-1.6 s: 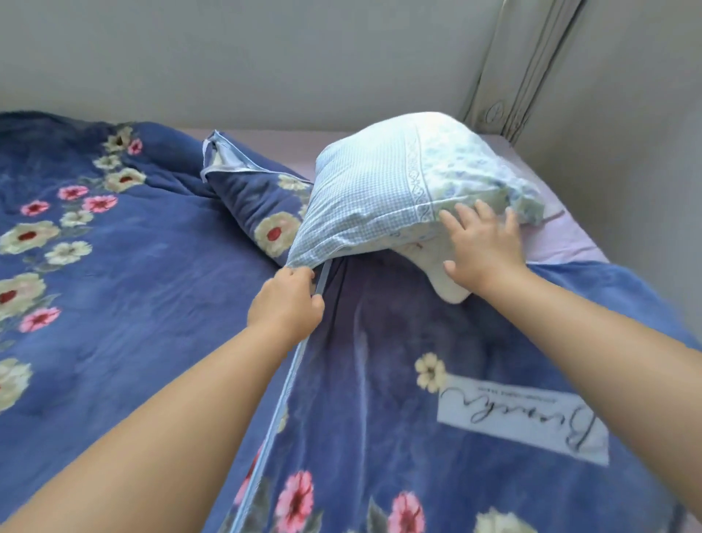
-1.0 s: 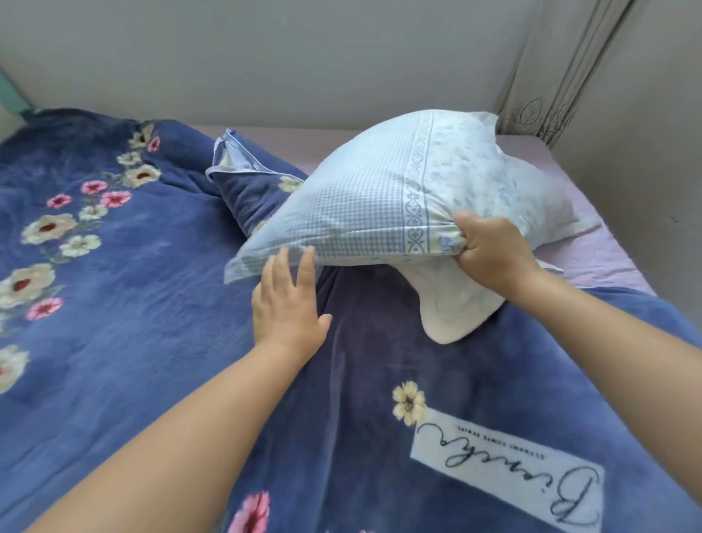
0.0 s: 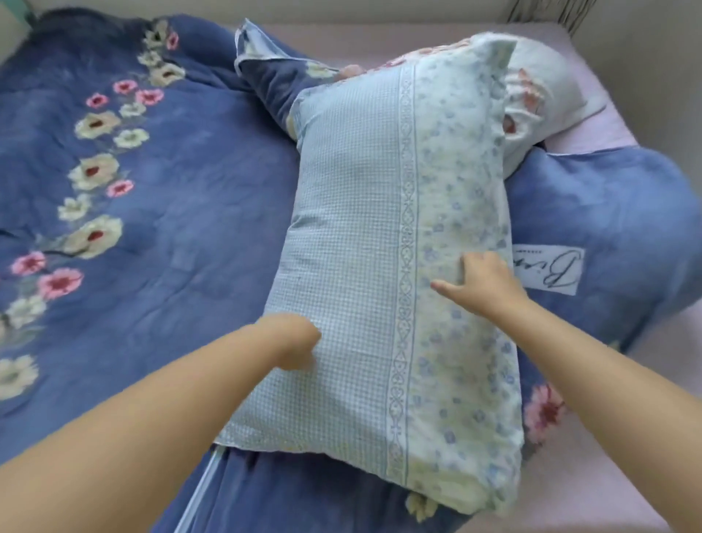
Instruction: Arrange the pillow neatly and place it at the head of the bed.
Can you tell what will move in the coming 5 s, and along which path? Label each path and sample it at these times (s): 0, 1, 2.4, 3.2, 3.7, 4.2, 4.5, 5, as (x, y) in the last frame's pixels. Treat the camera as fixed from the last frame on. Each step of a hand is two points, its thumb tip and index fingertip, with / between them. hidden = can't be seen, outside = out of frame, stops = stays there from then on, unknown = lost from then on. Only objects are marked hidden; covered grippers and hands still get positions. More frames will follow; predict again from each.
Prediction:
light blue checked pillow: (395, 269) (353, 292) (94, 313) (29, 235) outside stops
left hand: (317, 351)/(306, 342) (205, 267)/(201, 260) outside outside outside outside outside outside
right hand: (426, 280)/(457, 264) (351, 228)/(387, 239) outside/(38, 308) outside outside outside outside outside/(84, 99)

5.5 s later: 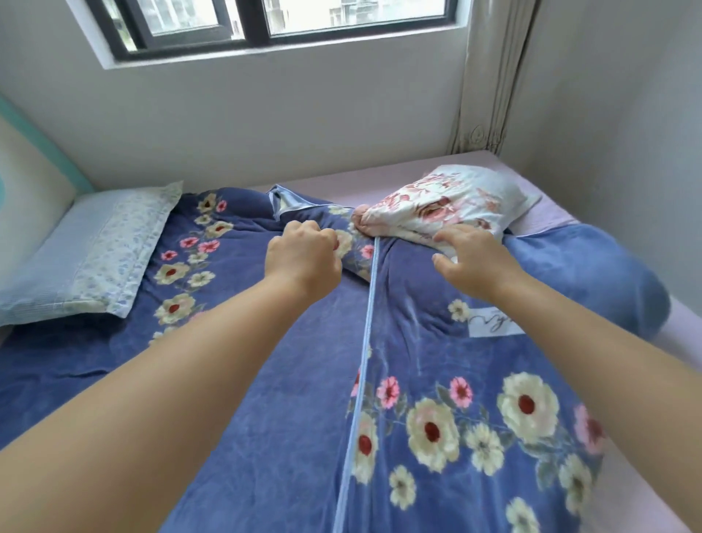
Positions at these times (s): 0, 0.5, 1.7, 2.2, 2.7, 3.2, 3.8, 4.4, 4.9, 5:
white pillow with pink roses: (450, 203) (450, 203) (448, 215) (498, 223) (512, 296) (492, 312) (476, 327) (290, 439) (123, 460) (76, 458)
left hand: (331, 248)/(327, 234) (437, 234)/(429, 232) (440, 297)/(427, 263) (476, 234)/(479, 230) (507, 376)/(500, 372) (435, 294)/(402, 310) (407, 304)/(411, 309) (108, 427)/(110, 431) outside outside
right hand: (434, 253)/(432, 234) (504, 240)/(499, 232) (487, 244)/(482, 237) (595, 204)/(584, 213) (603, 313)/(615, 321) (529, 297)/(573, 288) (523, 307)/(552, 299) (351, 378)/(385, 365) (150, 372)/(184, 354) (108, 370)/(144, 355)

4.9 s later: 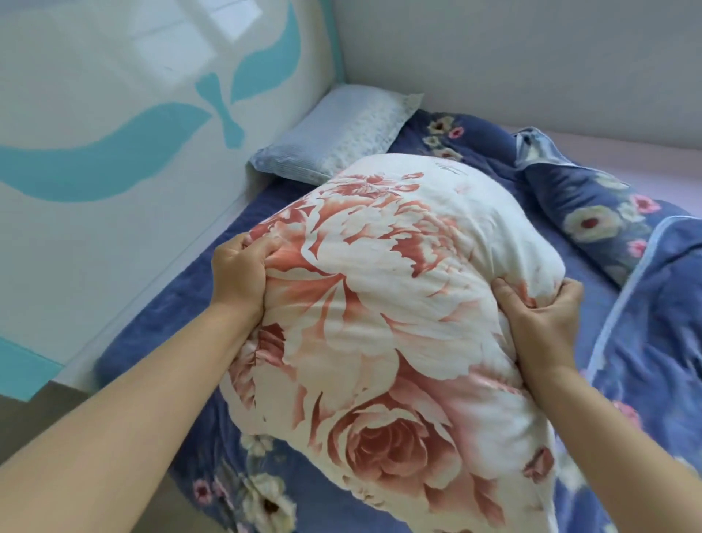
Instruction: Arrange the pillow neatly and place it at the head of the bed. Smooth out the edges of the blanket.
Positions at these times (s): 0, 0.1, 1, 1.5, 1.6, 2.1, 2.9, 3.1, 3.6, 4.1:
white pillow with pink roses: (400, 335) (362, 310) (229, 290) (229, 290) (229, 290) (229, 290) hidden hidden hidden hidden
blue floral blanket: (581, 264) (581, 264) (581, 264) (581, 264) (581, 264) (581, 264) outside outside outside outside
left hand: (274, 240)/(262, 255) (243, 219)/(226, 232) (175, 302)/(171, 300) (344, 326)/(339, 321) (399, 347)/(392, 336) (571, 393)/(558, 379) (639, 377)/(584, 351) (654, 378)/(615, 371) outside outside
right hand: (496, 279)/(537, 278) (447, 256)/(482, 258) (241, 335)/(251, 341) (461, 352)/(465, 366) (533, 381)/(536, 393) outside outside outside outside outside

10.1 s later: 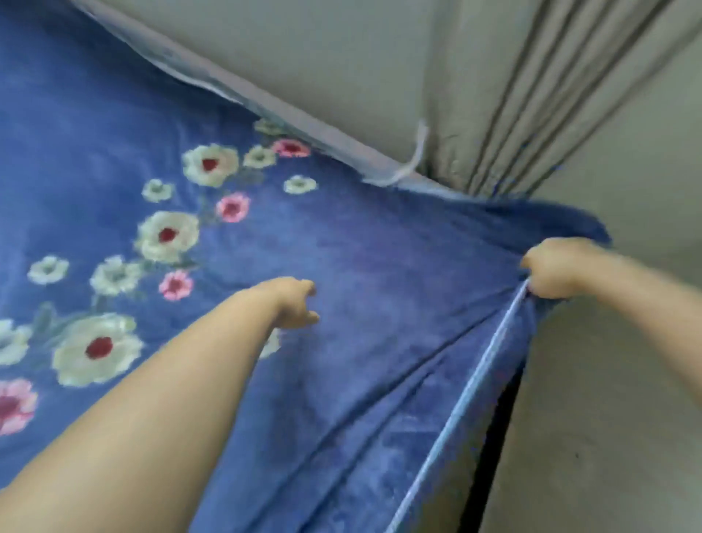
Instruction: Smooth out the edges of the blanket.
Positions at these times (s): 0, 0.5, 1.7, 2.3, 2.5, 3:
blue floral blanket: (252, 275) (263, 245) (275, 226) (252, 298) stops
left hand: (318, 315)/(310, 288) (328, 283)/(323, 273) (357, 113)/(334, 111) (261, 211)/(250, 192) (234, 205)/(221, 184) (231, 203)/(214, 194)
right hand: (532, 276)/(531, 279) (511, 341)/(509, 352) (473, 143)/(465, 138) (359, 204)/(356, 189) (284, 200)/(277, 179) (265, 211)/(269, 200)

